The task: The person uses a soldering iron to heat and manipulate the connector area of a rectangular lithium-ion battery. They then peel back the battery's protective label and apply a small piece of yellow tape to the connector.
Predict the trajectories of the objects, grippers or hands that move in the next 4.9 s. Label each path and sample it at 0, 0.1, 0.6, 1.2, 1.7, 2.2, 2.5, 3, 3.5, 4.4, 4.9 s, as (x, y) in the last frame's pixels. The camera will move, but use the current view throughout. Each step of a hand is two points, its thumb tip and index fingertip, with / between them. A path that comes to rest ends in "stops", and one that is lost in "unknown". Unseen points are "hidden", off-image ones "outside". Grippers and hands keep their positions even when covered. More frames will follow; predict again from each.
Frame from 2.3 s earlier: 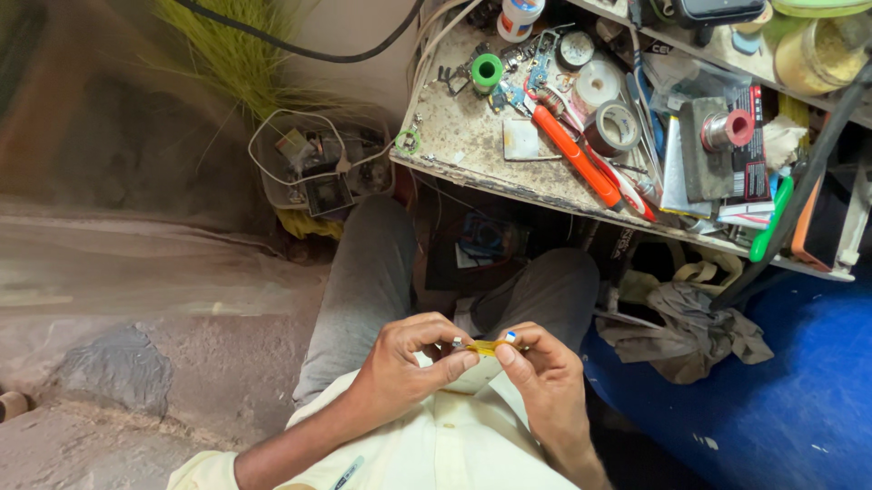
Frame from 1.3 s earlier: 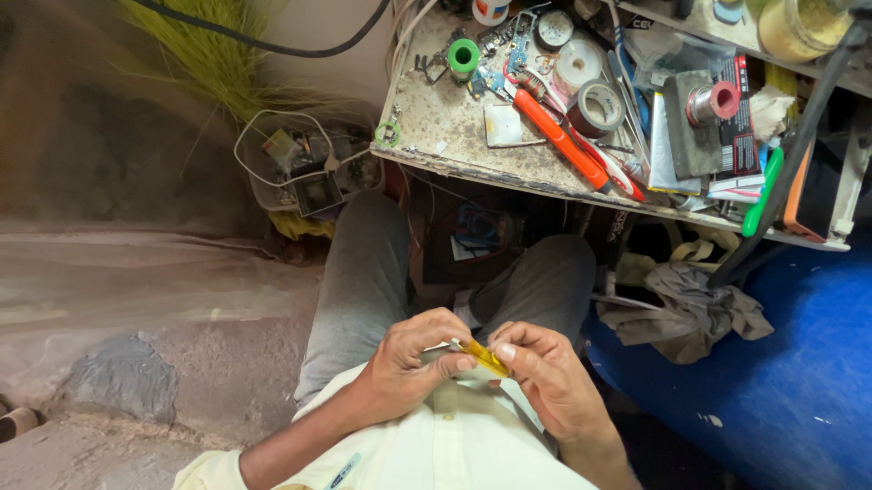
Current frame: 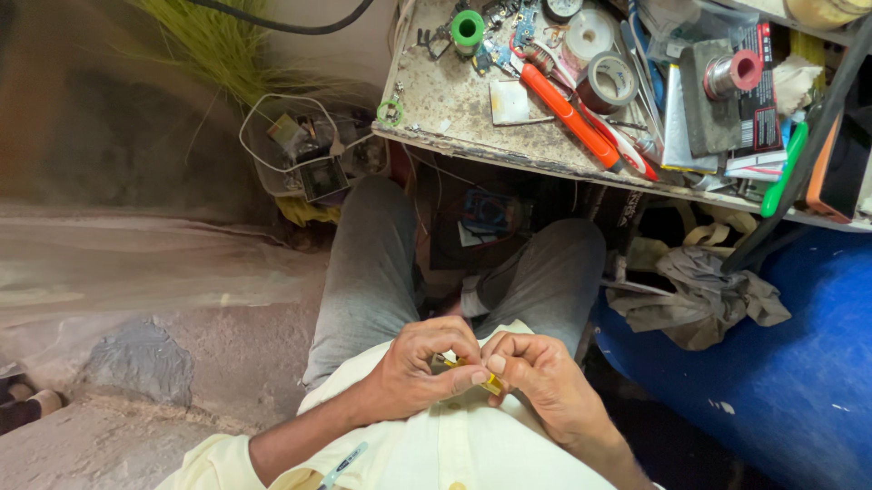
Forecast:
white lithium-ion battery with yellow edges: (476, 380) (476, 381) (476, 385) (479, 390) (480, 392) (478, 390) (469, 375) (405, 320) (402, 293) (465, 263) (457, 342)
left hand: (481, 377)/(473, 374) (482, 381)/(474, 376) (482, 386)/(477, 380) (484, 391)/(479, 384) (486, 393)/(480, 386) (484, 405)/(485, 383) (474, 396)/(490, 321) (380, 328)/(395, 206) (375, 286)/(397, 174) (411, 219)/(432, 197) (443, 297)/(451, 298)
right hand: (492, 360)/(487, 373) (492, 362)/(485, 375) (493, 367)/(485, 382) (494, 369)/(487, 383) (497, 370)/(488, 383) (506, 351)/(492, 371) (518, 337)/(498, 357) (617, 148)/(629, 137) (580, 167)/(606, 141) (478, 298)/(477, 288) (492, 315)/(493, 280)

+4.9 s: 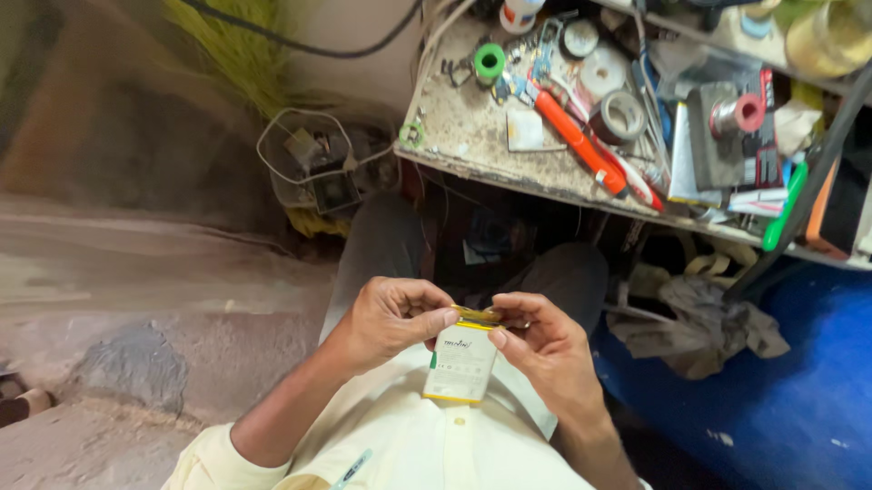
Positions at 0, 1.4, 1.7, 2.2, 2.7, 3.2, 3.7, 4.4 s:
white lithium-ion battery with yellow edges: (462, 359) (457, 384) stops
left hand: (451, 315)/(457, 316) (452, 347)/(458, 334) (449, 344)/(456, 333) (450, 360)/(461, 340) (456, 339)/(461, 345) (454, 341)/(461, 346) (459, 344)/(463, 340) (459, 352)/(464, 346)
right hand: (497, 334)/(500, 300) (485, 354)/(489, 329) (482, 348)/(484, 327) (483, 356)/(489, 341) (481, 358)/(486, 343) (487, 347)/(488, 333) (490, 348)/(485, 337) (492, 349)/(482, 342)

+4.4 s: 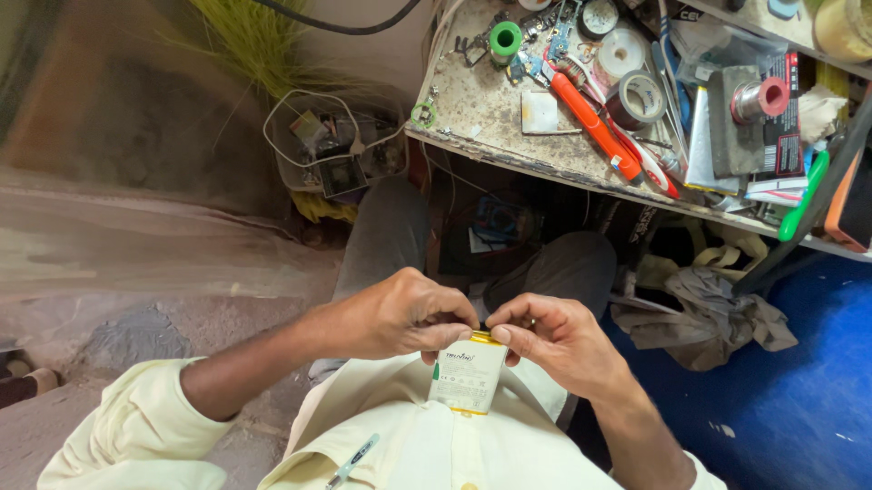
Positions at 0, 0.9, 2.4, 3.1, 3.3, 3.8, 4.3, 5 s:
left hand: (467, 336)/(471, 331) (468, 341)/(466, 330) (468, 351)/(468, 336) (466, 350)/(459, 340) (469, 353)/(469, 336) (467, 353)/(455, 346) (458, 351)/(440, 344) (466, 344)/(473, 343)
right hand: (498, 335)/(489, 327) (494, 339)/(495, 331) (498, 360)/(498, 326) stops

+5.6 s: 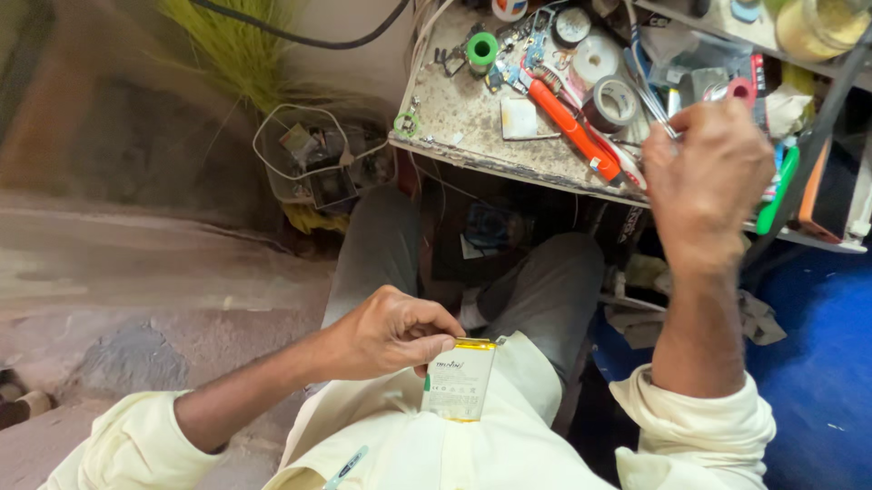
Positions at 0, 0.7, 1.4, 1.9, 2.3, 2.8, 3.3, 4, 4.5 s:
metal tweezers: (655, 105) (579, 344) (596, 354) (509, 338) (511, 343) (509, 351) (576, 338) (533, 354) (522, 371)
left hand: (450, 344)/(459, 343) (448, 339)/(471, 328) (443, 335)/(461, 329) (435, 322)/(443, 315) (438, 343)/(449, 328) (425, 342)/(430, 331) (434, 345)/(432, 336) (437, 350)/(435, 335) (436, 351)/(428, 344)
right hand: (661, 134)/(677, 134) (608, 342)/(596, 336) (609, 317)/(581, 337) (478, 351)/(476, 354) (478, 357)/(478, 358) (475, 363)/(475, 363) (582, 306)/(543, 310) (529, 359)/(527, 348) (516, 377)/(523, 364)

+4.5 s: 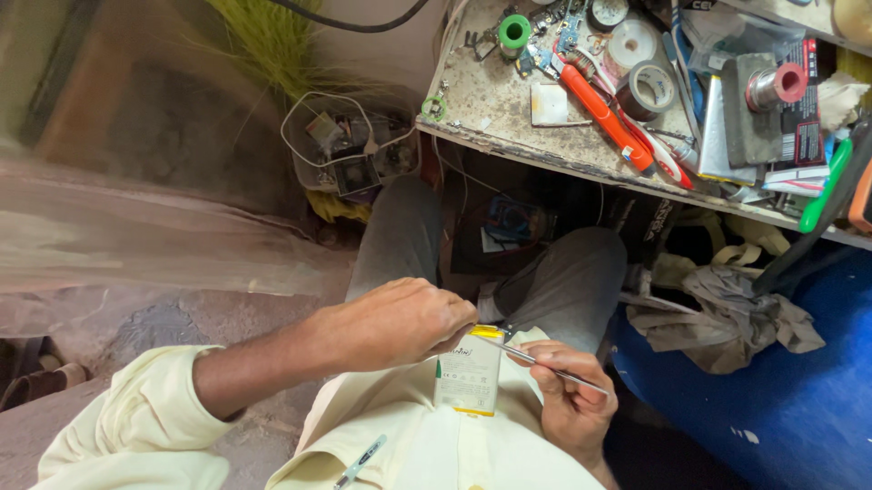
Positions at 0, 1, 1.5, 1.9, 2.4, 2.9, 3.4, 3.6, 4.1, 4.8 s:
metal tweezers: (542, 363) (521, 351) (518, 351) (524, 350) (574, 328) (539, 337) (539, 333) (539, 335) (539, 339) (546, 333)
left hand: (456, 340)/(447, 333) (453, 329)/(468, 327) (450, 330)/(469, 326) (452, 328)/(469, 325) (462, 332)/(466, 330) (448, 310)/(459, 323) (445, 329)/(456, 332) (445, 331)/(457, 329) (456, 344)/(459, 340) (475, 341)/(476, 342)
right hand: (536, 370)/(544, 358) (513, 362)/(519, 350) (505, 361)/(512, 348) (517, 360)/(519, 348) (566, 315)/(536, 324) (499, 341)/(493, 340) (503, 338)/(495, 339) (504, 337)/(498, 338) (502, 343)/(494, 344) (513, 343)/(499, 336)

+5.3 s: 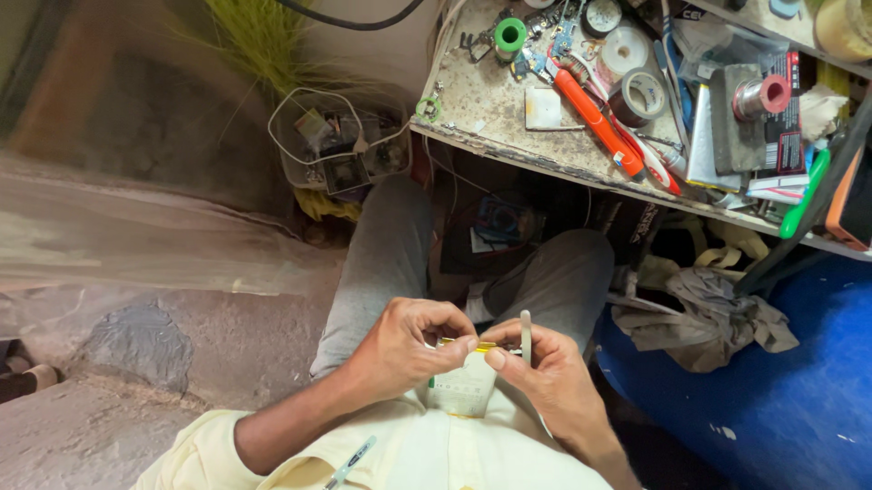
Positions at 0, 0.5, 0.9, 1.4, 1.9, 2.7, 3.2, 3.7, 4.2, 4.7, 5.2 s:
white lithium-ion battery with yellow edges: (462, 380) (460, 379) (458, 380) (467, 369) (463, 378) (466, 380) (467, 385) (471, 389) (471, 395) (472, 385) (471, 384)
metal tweezers: (526, 343) (525, 349) (520, 350) (529, 338) (525, 344) (529, 339) (531, 348) (544, 384) (548, 398) (547, 381) (546, 377)
left hand: (471, 345)/(472, 343) (480, 338)/(477, 339) (480, 343)/(474, 336) (447, 298)/(462, 312) (470, 337)/(467, 339) (450, 340)/(456, 343) (461, 348)/(467, 343) (446, 379)/(447, 363) (447, 385)/(451, 371) (452, 370)/(450, 357) (443, 361)/(450, 355)
right hand: (492, 356)/(485, 345) (489, 363)/(487, 357) (484, 361)/(485, 358) (495, 348)/(495, 346) (489, 356)/(489, 349) (492, 351)/(492, 349) (493, 359)/(495, 355) (496, 387)/(504, 384) (496, 397)/(507, 394) (501, 378)/(507, 378) (499, 376)/(504, 377)

